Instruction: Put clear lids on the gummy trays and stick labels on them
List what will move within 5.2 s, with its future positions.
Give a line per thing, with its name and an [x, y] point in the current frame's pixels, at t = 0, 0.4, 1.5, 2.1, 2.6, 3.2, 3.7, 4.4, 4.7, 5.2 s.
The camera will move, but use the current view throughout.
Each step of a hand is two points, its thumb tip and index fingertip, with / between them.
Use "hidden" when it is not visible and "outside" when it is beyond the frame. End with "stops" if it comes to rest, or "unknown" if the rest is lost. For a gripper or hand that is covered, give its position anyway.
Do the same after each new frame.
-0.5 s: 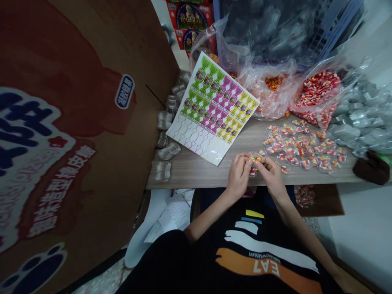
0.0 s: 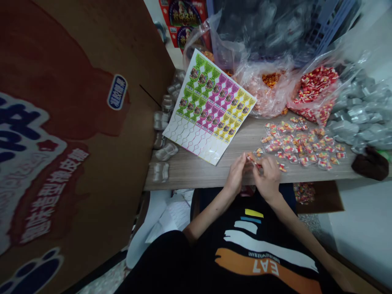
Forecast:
sheet of colorful labels: [209, 107] [209, 107] [209, 107] [209, 107] [209, 107] [214, 114] [219, 84] outside [221, 124] [218, 128]
gummy tray with yellow label: [253, 161] [253, 166] [257, 172] [272, 181] [275, 176] hidden hidden hidden hidden hidden
green sticker label: [184, 102] [184, 102] [184, 102] [184, 102] [184, 102] [189, 103] [170, 92] [82, 23] [196, 142] [196, 149]
green sticker label: [190, 106] [190, 106] [190, 106] [190, 106] [190, 106] [196, 107] [183, 97] [116, 24] [202, 140] [202, 146]
left hand: [248, 154]/[253, 159] [251, 160]/[251, 157] [257, 166]/[259, 160] [274, 180]/[275, 166] [253, 166]/[259, 156] [183, 113]/[183, 113] [169, 104]/[166, 109] [123, 70]/[127, 80] [200, 147]/[197, 153] [199, 155]/[193, 155]
right hand: [253, 165]/[255, 169] [254, 169]/[251, 164] [258, 164]/[260, 170] [273, 176]/[273, 177] [283, 178]/[285, 177] [320, 179]/[316, 173] [249, 123]/[255, 124] [269, 56]/[272, 58] [246, 135]/[255, 139] [247, 135]/[255, 130]

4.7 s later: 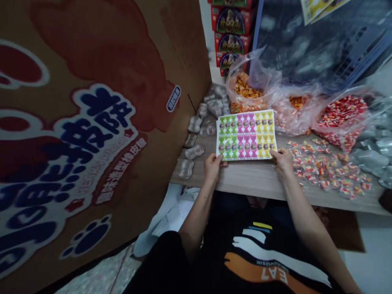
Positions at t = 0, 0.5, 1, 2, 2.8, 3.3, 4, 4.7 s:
sheet of colorful labels: [246, 136] [244, 138] [250, 136] [257, 128] [257, 132] [256, 134] [256, 133] [249, 130]
green sticker label: [222, 148] [222, 154] [224, 156] [235, 154] [238, 149] [237, 152] [238, 152] [271, 108]
green sticker label: [228, 147] [228, 152] [231, 153] [243, 152] [245, 148] [244, 150] [244, 148] [231, 144]
left hand: [224, 152]/[220, 157] [223, 159]/[217, 159] [233, 163]/[232, 166] [240, 159]/[240, 167] [242, 162]/[242, 168] [239, 164]/[243, 169] [238, 163]/[241, 169] [222, 157]/[224, 161]
right hand: [268, 149]/[276, 154] [269, 148]/[277, 145] [261, 152]/[262, 150] [288, 138]/[294, 130] [243, 164]/[240, 165] [243, 164]/[242, 169] [243, 160]/[242, 164] [286, 113]/[281, 116]

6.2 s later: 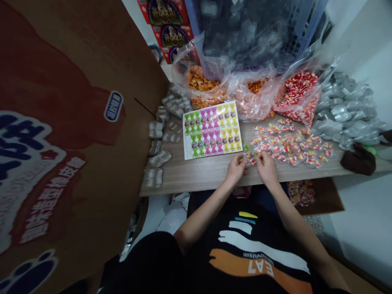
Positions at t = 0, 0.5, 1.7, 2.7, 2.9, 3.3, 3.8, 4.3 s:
green sticker label: [250, 153] [251, 159] [242, 164] [235, 162] [233, 163] [232, 166] [235, 163] [238, 167]
small clear gummy tray: [251, 160] [249, 167] [245, 170] [240, 167] [239, 166] [234, 164] [239, 165] [240, 167]
left hand: [249, 160]/[245, 155] [245, 163]/[244, 162] [245, 171]/[245, 165] [241, 165]/[240, 163] [239, 163]/[238, 164] [234, 163]/[234, 162] [233, 163]/[226, 155] [232, 165]/[235, 165]
right hand: [257, 158]/[258, 161] [255, 164]/[258, 167] [249, 168]/[252, 173] [244, 168]/[246, 173] [242, 167]/[244, 173] [242, 168]/[248, 166] [237, 166]/[241, 167] [237, 168]/[240, 167]

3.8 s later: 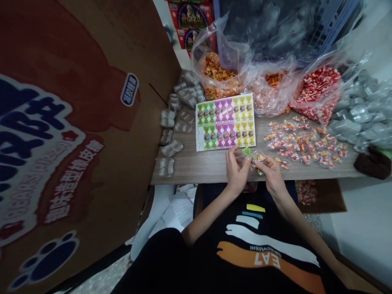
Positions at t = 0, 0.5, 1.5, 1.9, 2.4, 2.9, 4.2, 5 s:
green sticker label: [252, 158] [254, 162] [254, 163] [253, 163] [255, 162] [255, 170] hidden hidden
small clear gummy tray: [256, 160] [256, 162] [254, 162] [255, 165] [257, 164] [253, 169] hidden hidden
left hand: [250, 158]/[242, 149] [248, 159]/[251, 160] [253, 155]/[254, 155] [252, 158]/[250, 157] [254, 158]/[253, 158] [259, 165]/[253, 157] [200, 149]/[197, 149] [206, 149]/[211, 156]
right hand: [255, 161]/[257, 162] [254, 163]/[256, 162] [257, 165]/[254, 168] [254, 168]/[252, 164] [254, 165]/[258, 161] [254, 164]/[255, 167] [258, 135]/[264, 132] [214, 153]/[211, 155]

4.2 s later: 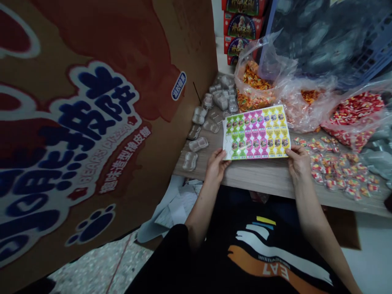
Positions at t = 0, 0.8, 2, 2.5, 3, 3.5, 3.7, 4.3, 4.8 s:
sheet of colorful labels: [256, 133] [254, 133] [254, 127] [243, 135] stops
green sticker label: [235, 146] [241, 145] [267, 113] [310, 151] [269, 168] [303, 182] [320, 182] [308, 182] [312, 184]
left hand: [226, 151]/[223, 150] [239, 154]/[239, 161] [234, 152]/[233, 158] [222, 154]/[211, 149] [270, 161]/[265, 168] [292, 178]/[287, 178] [294, 181]/[289, 175] [290, 180]/[289, 170] [294, 177]/[291, 177]
right hand: [286, 149]/[292, 148] [244, 159]/[240, 160] [275, 114]/[271, 116] [319, 159]/[314, 156] [281, 186]/[275, 180] [304, 188]/[303, 191] [315, 190]/[314, 193] [303, 187]/[302, 190] [311, 190]/[308, 192]

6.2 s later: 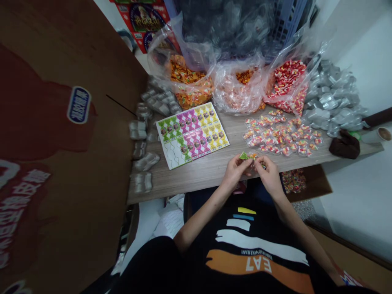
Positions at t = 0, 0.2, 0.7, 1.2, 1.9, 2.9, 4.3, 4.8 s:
green sticker label: [246, 157] [244, 158] [243, 161] [245, 163] [249, 170] [247, 160] [241, 164] [242, 168]
small clear gummy tray: [252, 162] [251, 162] [248, 160] [250, 165] [247, 167] [240, 157] [244, 164] [242, 167]
left hand: [254, 160]/[250, 160] [251, 159]/[248, 161] [246, 162]/[245, 161] [245, 161]/[245, 167] [239, 162]/[241, 162] [237, 159]/[239, 159] [240, 161]/[240, 160] [243, 162]/[241, 162]
right hand: [254, 162]/[255, 166] [252, 162]/[254, 167] [254, 164]/[262, 170] [248, 163]/[249, 166] [248, 163]/[248, 169] [239, 164]/[242, 164] [242, 163]/[247, 157] [245, 161]/[247, 158]

